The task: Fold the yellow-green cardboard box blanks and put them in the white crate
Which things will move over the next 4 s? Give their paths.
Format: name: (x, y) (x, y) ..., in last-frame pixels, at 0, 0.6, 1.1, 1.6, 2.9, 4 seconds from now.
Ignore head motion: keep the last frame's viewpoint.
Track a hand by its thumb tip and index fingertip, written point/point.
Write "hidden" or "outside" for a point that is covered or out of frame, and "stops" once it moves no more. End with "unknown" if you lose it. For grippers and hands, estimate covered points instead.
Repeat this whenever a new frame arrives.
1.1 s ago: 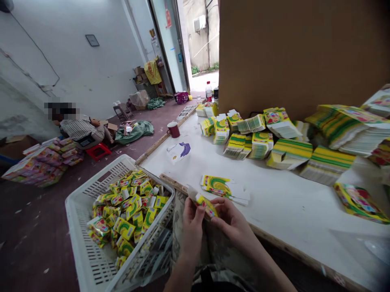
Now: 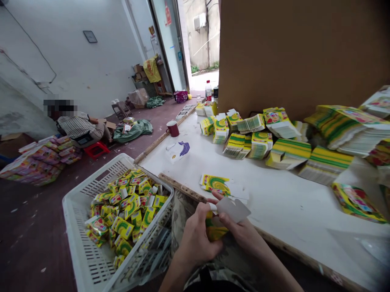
yellow-green cardboard box: (218, 221) (210, 217) (159, 193) hidden hidden hidden
yellow-green cardboard box: (219, 186) (219, 186) (219, 186) (220, 186) (202, 205) (219, 219)
left hand: (219, 237)/(215, 209) (213, 230)/(208, 207) (160, 202)/(163, 191) (173, 200)/(175, 194) (196, 204)/(197, 198) (223, 233)/(216, 207)
right hand: (218, 214)/(210, 194) (220, 221)/(209, 214) (227, 203)/(224, 193) (226, 192)/(228, 190) (207, 217)/(209, 212) (217, 216)/(208, 196)

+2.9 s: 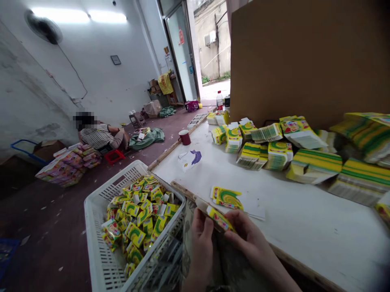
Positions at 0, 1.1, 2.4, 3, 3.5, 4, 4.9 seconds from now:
yellow-green cardboard box: (216, 217) (234, 233) (226, 234) hidden hidden hidden hidden
yellow-green cardboard box: (232, 200) (232, 200) (232, 200) (229, 199) (225, 196) (215, 219) (236, 238)
left hand: (209, 216)/(210, 210) (239, 251)/(231, 221) (235, 258)/(227, 227) (162, 206)/(162, 205) (202, 211)/(202, 205) unknown
right hand: (221, 230)/(223, 225) (232, 231)/(221, 209) (237, 244)/(229, 229) (237, 205)/(239, 202) (232, 210)/(236, 209) (222, 232)/(224, 226) (236, 233)/(222, 213)

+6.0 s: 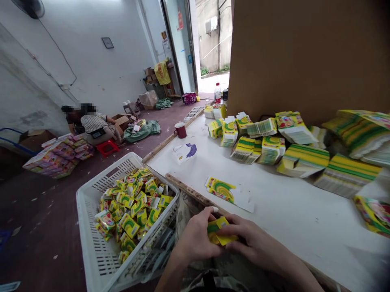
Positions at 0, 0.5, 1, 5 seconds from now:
yellow-green cardboard box: (225, 192) (225, 192) (225, 192) (226, 226)
left hand: (226, 251)/(220, 213) (227, 256)/(221, 215) (226, 260)/(221, 215) (237, 244)/(225, 208)
right hand: (226, 241)/(213, 236) (222, 242)/(215, 242) (222, 245)/(215, 244) (226, 219)/(217, 199)

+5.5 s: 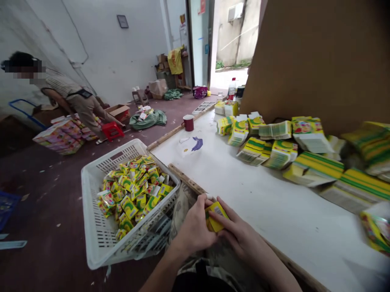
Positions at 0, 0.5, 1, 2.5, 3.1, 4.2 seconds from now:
stack of yellow-green box blanks: (239, 131) (239, 131) (239, 131) (228, 136) (226, 181) (226, 186)
left hand: (224, 233)/(214, 201) (222, 239)/(222, 204) (177, 182)/(165, 175) (215, 182)/(215, 182) (207, 178)/(201, 167) (219, 170)/(219, 169)
right hand: (221, 229)/(208, 211) (222, 229)/(219, 203) (261, 207)/(258, 194) (221, 138)/(225, 133) (244, 203)/(222, 179) (240, 179)/(231, 178)

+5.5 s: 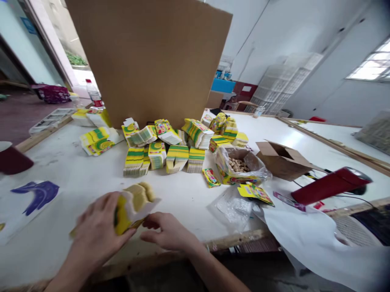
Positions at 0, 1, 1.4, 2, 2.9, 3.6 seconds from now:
stack of yellow-green box blanks: (129, 208) (141, 210) stops
left hand: (132, 222)/(126, 195) (137, 235)/(127, 198) (136, 232)/(127, 198) (137, 227)/(125, 198) stops
right hand: (140, 239)/(139, 228) (154, 224)/(150, 223) (150, 221)/(147, 226) (152, 221)/(154, 223) (164, 205)/(163, 218) (186, 187)/(183, 193)

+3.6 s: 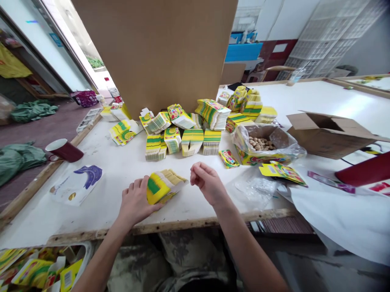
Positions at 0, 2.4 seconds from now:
stack of yellow-green box blanks: (163, 186) (142, 187)
left hand: (161, 200)/(148, 177) (143, 186)/(144, 185)

